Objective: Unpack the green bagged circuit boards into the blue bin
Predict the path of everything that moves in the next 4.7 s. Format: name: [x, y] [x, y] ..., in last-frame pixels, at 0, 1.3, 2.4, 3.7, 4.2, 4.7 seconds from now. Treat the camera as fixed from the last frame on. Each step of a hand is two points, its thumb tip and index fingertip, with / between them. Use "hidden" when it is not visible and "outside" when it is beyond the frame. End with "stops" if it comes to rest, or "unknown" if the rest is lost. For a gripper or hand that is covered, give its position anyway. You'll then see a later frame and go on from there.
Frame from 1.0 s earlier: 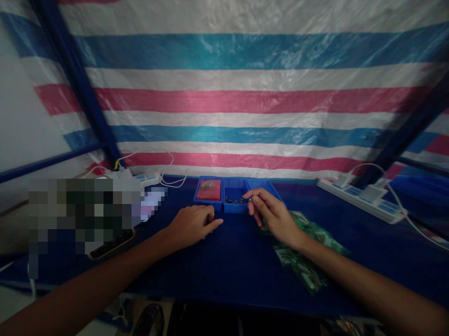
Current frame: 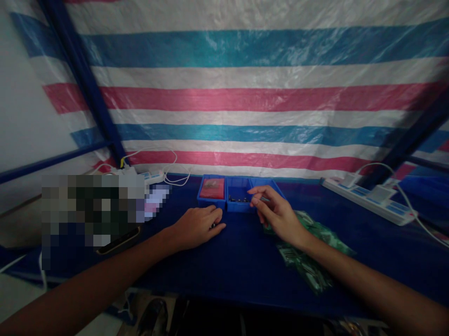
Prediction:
small metal part: hidden [240, 205] [239, 206] [241, 208] [243, 214] [242, 206]
right hand: [253, 199]/[249, 193] [239, 210]/[241, 207] [240, 210]/[240, 204] [239, 213]/[239, 204] [237, 219]/[239, 215] [244, 206]/[237, 202]

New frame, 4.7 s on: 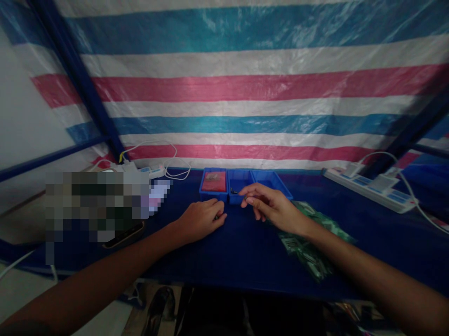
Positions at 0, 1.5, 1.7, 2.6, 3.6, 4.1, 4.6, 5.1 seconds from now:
right hand: [247, 198]/[240, 195] [247, 198]/[242, 195] [245, 201]/[243, 198] [249, 196]/[243, 190] [255, 191]/[252, 186] [240, 223]/[230, 218] [239, 228]/[228, 226] [240, 220]/[236, 222]

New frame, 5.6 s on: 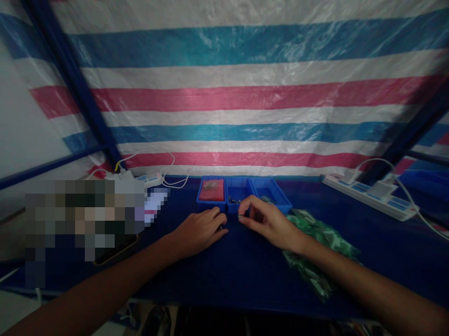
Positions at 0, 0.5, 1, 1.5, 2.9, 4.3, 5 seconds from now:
small metal part: [239, 216] [241, 209] stops
left hand: [226, 232]/[224, 226] [225, 229]/[217, 226] [224, 229]/[220, 227] [223, 228]/[218, 225] [222, 227]/[222, 227] [218, 226]/[220, 227] [219, 225]/[220, 228]
right hand: [240, 218]/[241, 214] [244, 209]/[238, 207] stops

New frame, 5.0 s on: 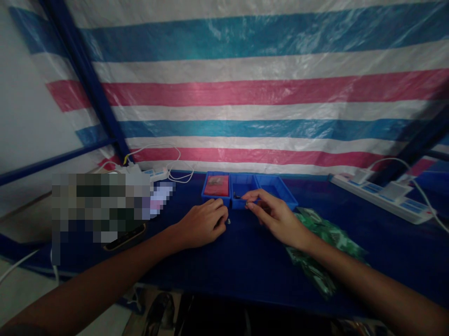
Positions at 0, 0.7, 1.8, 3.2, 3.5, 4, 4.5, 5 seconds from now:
small metal part: [246, 203] [246, 202] [251, 200] [250, 197] [249, 197] [250, 197] [257, 194] [252, 200]
right hand: [249, 205]/[244, 200] [249, 205]/[243, 201] [253, 198]/[246, 197] [252, 199]/[247, 193] [252, 199]/[246, 195] [253, 198]/[248, 194] [259, 193]/[249, 191] [252, 201]/[254, 195]

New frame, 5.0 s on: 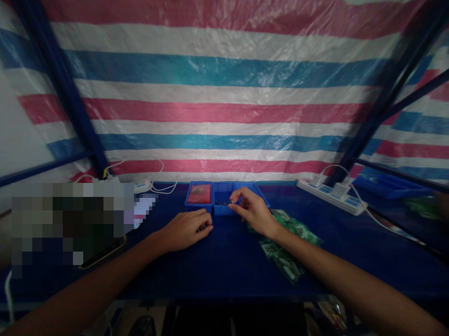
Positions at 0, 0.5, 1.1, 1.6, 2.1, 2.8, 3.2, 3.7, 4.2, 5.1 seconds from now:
right hand: [230, 205]/[232, 200] [234, 199]/[231, 190] [231, 203]/[231, 200] [232, 199]/[230, 196] [228, 207]/[230, 201] [231, 202]/[230, 194] [229, 204]/[232, 199] [234, 198]/[229, 195] [230, 204]/[234, 201] [222, 230]/[220, 230]

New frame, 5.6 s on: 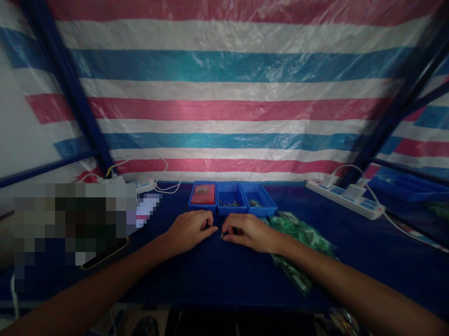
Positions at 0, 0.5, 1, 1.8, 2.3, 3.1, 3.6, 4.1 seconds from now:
small metal part: [222, 235] [226, 227] [229, 215] [237, 197] [242, 195] [245, 191] [243, 192] [241, 194]
right hand: [223, 239]/[221, 233] [231, 231]/[227, 230] [231, 215]/[230, 212] [239, 195]/[233, 195] [243, 191]/[247, 191] [246, 189]/[243, 188] [243, 190]/[241, 190] [241, 193]/[239, 192]

